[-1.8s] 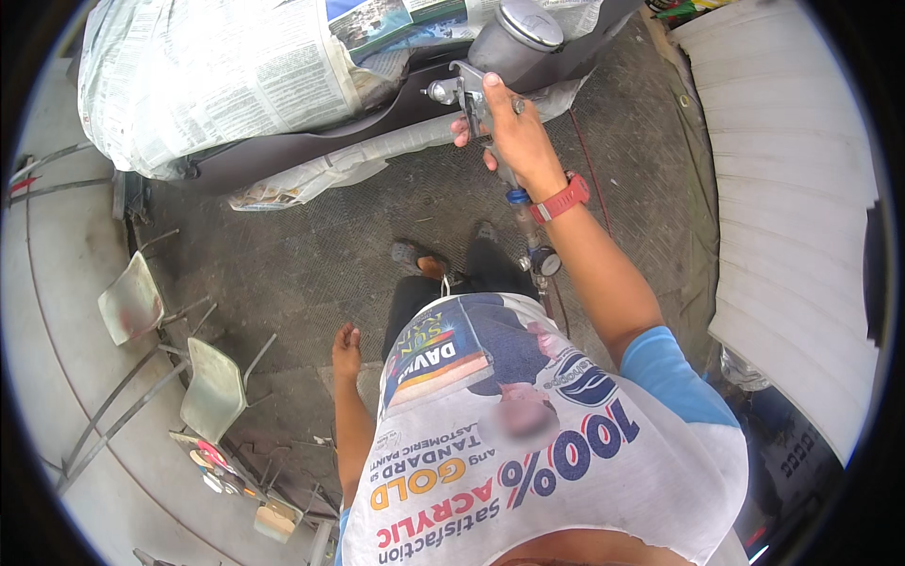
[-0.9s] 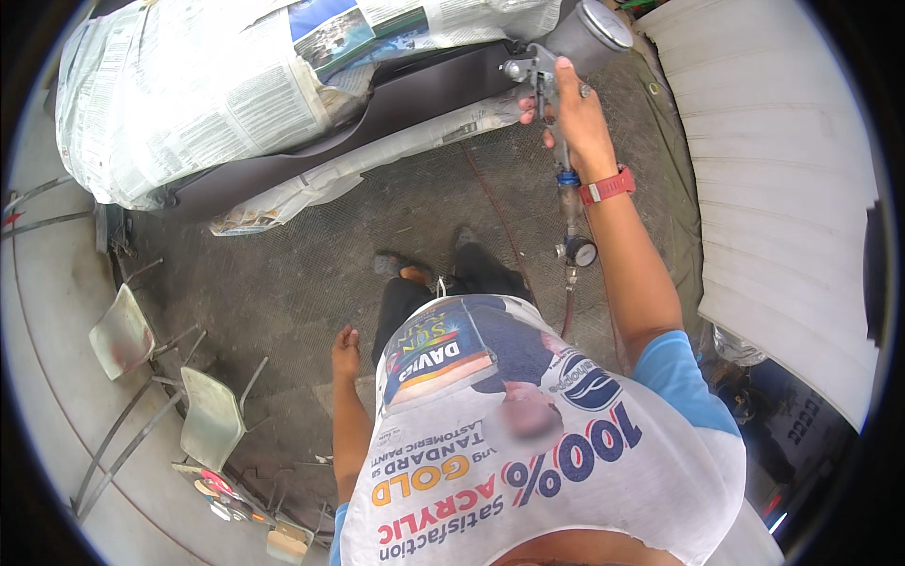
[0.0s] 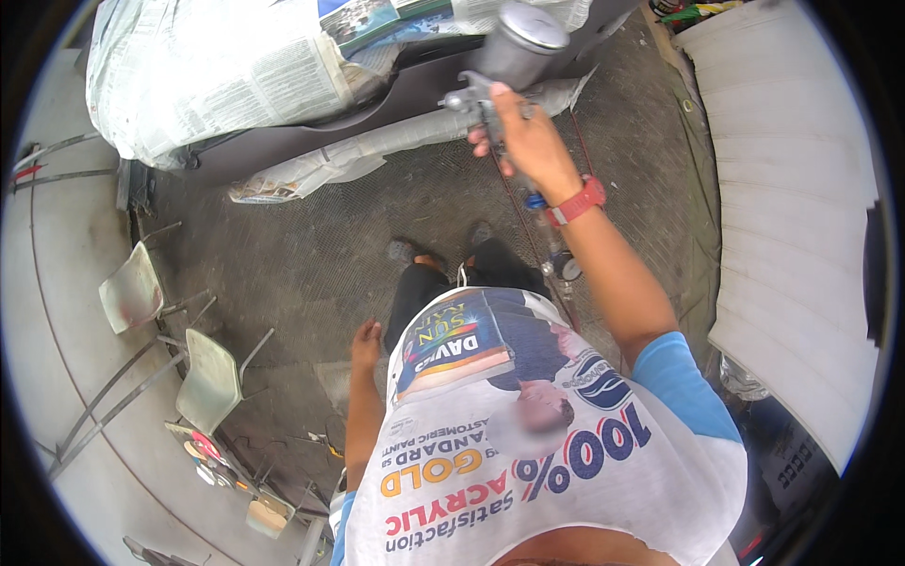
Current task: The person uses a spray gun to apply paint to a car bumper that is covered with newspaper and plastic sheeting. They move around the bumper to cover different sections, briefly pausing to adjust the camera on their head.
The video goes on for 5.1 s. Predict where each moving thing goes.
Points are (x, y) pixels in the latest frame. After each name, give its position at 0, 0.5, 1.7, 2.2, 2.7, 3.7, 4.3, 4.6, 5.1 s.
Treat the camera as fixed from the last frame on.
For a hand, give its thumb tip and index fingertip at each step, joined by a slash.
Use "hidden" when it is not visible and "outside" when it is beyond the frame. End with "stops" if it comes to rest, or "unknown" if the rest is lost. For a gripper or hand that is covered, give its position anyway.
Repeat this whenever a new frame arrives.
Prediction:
metal spray gun with paint cup and air hose: (488, 88) (456, 126) (315, 164) (354, 160) (366, 174) (294, 201) (280, 219) (290, 307) (291, 385)
left hand: (378, 324)/(374, 320) (367, 339)/(366, 336) (276, 335)/(276, 327) (279, 345)/(279, 338) (269, 325)/(270, 319) (281, 327)/(282, 321) (278, 325)/(281, 319) (281, 344)/(283, 338) (233, 307)/(236, 299)
right hand: (497, 86)/(477, 100) (459, 136)/(448, 121) (297, 184)/(319, 154) (339, 177)/(360, 148) (362, 184)/(368, 165) (283, 208)/(298, 205) (266, 234)/(293, 216) (282, 329)/(299, 298) (284, 396)/(293, 372)

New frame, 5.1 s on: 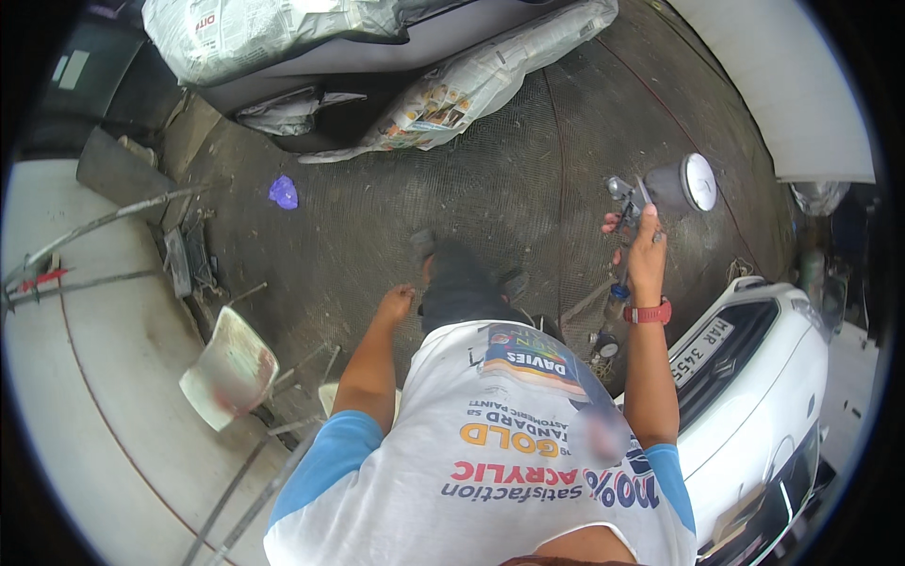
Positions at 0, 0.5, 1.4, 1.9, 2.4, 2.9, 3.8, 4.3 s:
metal spray gun with paint cup and air hose: (639, 200) (467, 86) (462, 68) (341, 76) (435, 50) (288, 70) (440, 219) (449, 279)
left hand: (411, 291)/(408, 287) (310, 284)/(314, 282) (300, 261)/(305, 260) (311, 277)/(315, 276) (306, 274)/(310, 273) (309, 272)/(312, 272) (311, 283)/(315, 281) (315, 308)/(320, 307)
right hand: (649, 203)/(621, 204) (462, 87)/(462, 99) (455, 63)/(455, 83) (338, 63)/(346, 82) (425, 44)/(429, 65) (278, 65)/(291, 82) (422, 229)/(445, 207) (434, 293)/(449, 270)

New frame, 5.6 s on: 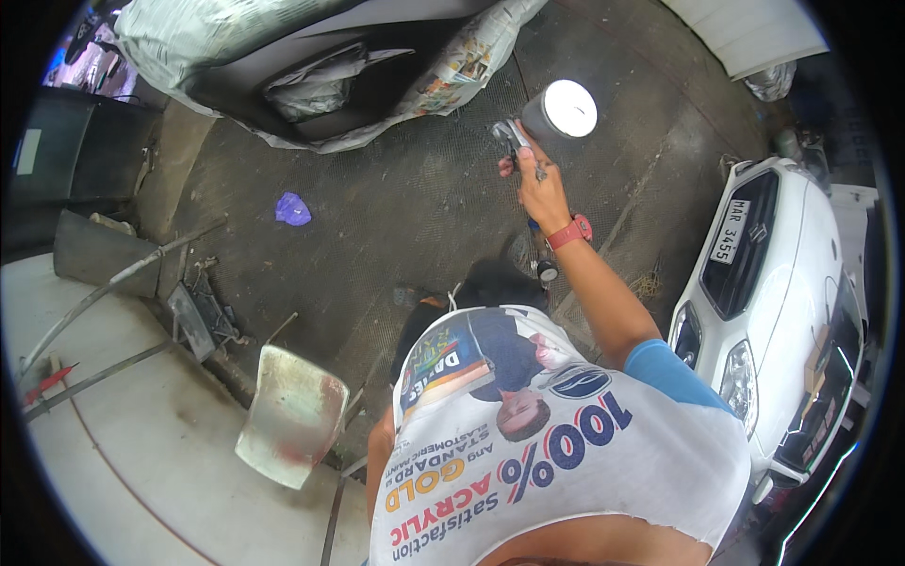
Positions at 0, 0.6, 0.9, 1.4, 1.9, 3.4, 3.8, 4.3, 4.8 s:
metal spray gun with paint cup and air hose: (522, 134) (417, 95) (410, 65) (430, 65) (447, 90) (360, 160) (301, 174) (291, 174) (287, 187)
left hand: (385, 409)/(388, 407) (333, 383)/(337, 383) (340, 381)/(346, 388) (322, 366)/(325, 367) (329, 365)/(332, 365) (355, 359)/(338, 349) (353, 357)/(337, 349) (348, 355)/(335, 348) (337, 345)/(325, 339)
right hand: (516, 145)/(510, 126) (418, 102)/(410, 108) (418, 65)/(404, 81) (427, 66)/(417, 81) (441, 90)/(437, 103) (353, 164)/(364, 152) (299, 183)/(305, 168) (286, 183)/(296, 167) (279, 192)/(288, 187)

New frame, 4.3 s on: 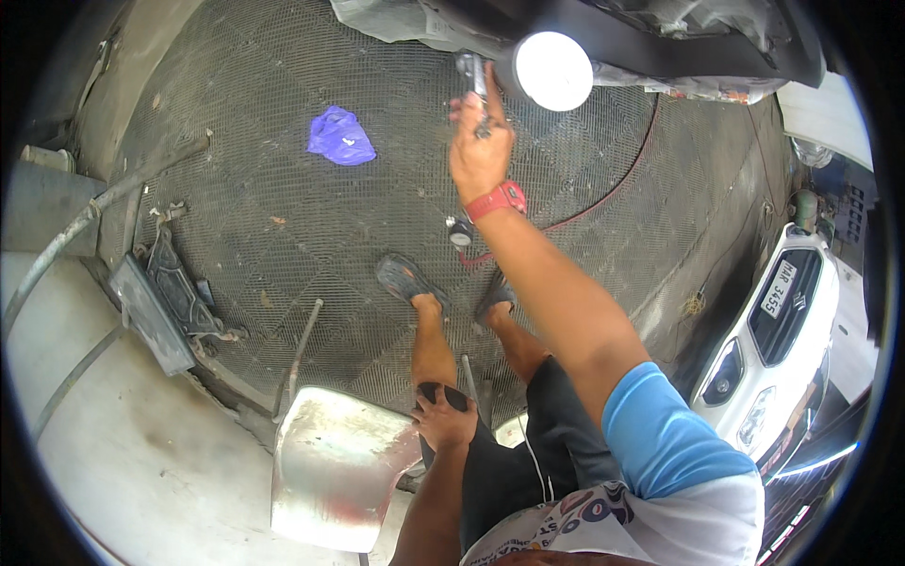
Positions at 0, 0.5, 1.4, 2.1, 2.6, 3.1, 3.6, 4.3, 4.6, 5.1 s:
metal spray gun with paint cup and air hose: (484, 79) (572, 130) (622, 36) hidden hidden hidden hidden hidden hidden hidden
left hand: (466, 403)/(435, 387) (454, 392)/(421, 374) (378, 400)/(377, 398) (352, 394)/(352, 386) (313, 389)/(315, 380) (321, 394)/(317, 388) (559, 353)/(522, 324) (578, 280)/(521, 283) (638, 166)/(609, 153) (680, 152)/(649, 150)
right hand: (470, 94)/(489, 68) (558, 136)/(534, 119) (597, 44)/(606, 27) unknown

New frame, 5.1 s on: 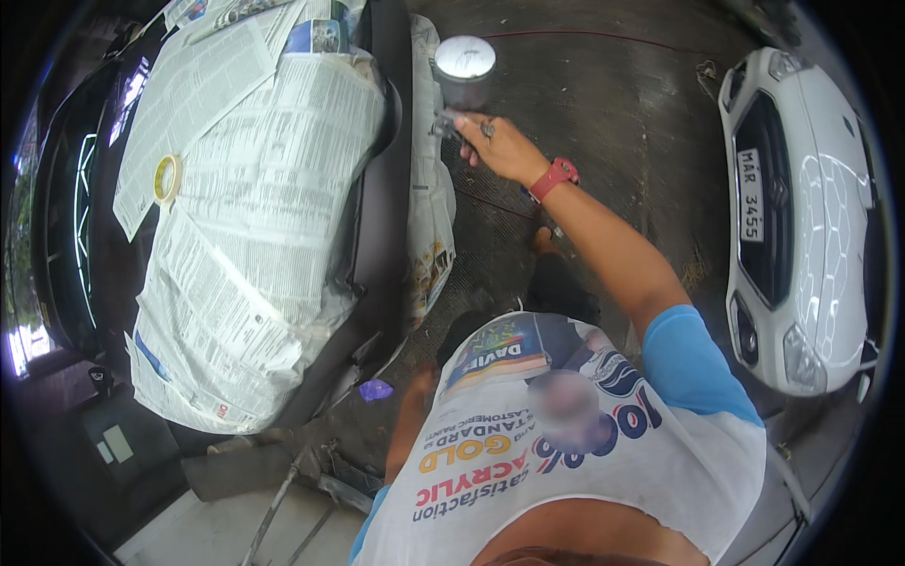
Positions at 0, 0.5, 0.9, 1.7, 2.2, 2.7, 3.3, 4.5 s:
metal spray gun with paint cup and air hose: (455, 113) (455, 93) outside outside outside outside outside outside
left hand: (438, 361)/(436, 362) (477, 315)/(474, 306) (490, 285)/(485, 282) (487, 118)/(481, 124) (566, 123)/(560, 131) (537, 90)/(533, 101) (489, 40)/(482, 50) outside/(505, 5)
right hand: (457, 122)/(451, 117) (469, 89)/(449, 94) outside outside outside outside outside outside

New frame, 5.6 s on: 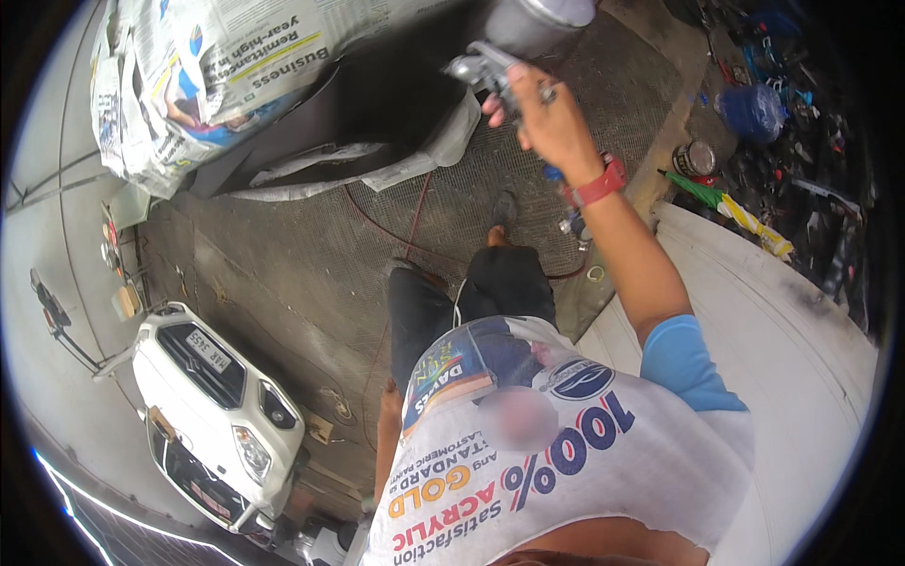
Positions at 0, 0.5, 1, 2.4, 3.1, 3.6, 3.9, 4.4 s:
metal spray gun with paint cup and air hose: (498, 65) (489, 98) (495, 125) (473, 151) (491, 145) (515, 108) (505, 124) (486, 138)
left hand: (400, 382)/(402, 371) (409, 386)/(401, 374) (440, 435)/(440, 429) (454, 256)/(445, 254) (454, 232)/(444, 228) stops
right hand: (508, 68)/(486, 65) (497, 104)/(483, 101) (511, 122)/(495, 108) (491, 160)/(460, 134) (501, 156)/(478, 134) (524, 114)/(506, 103) (511, 133)/(496, 116) (494, 146)/(479, 135)

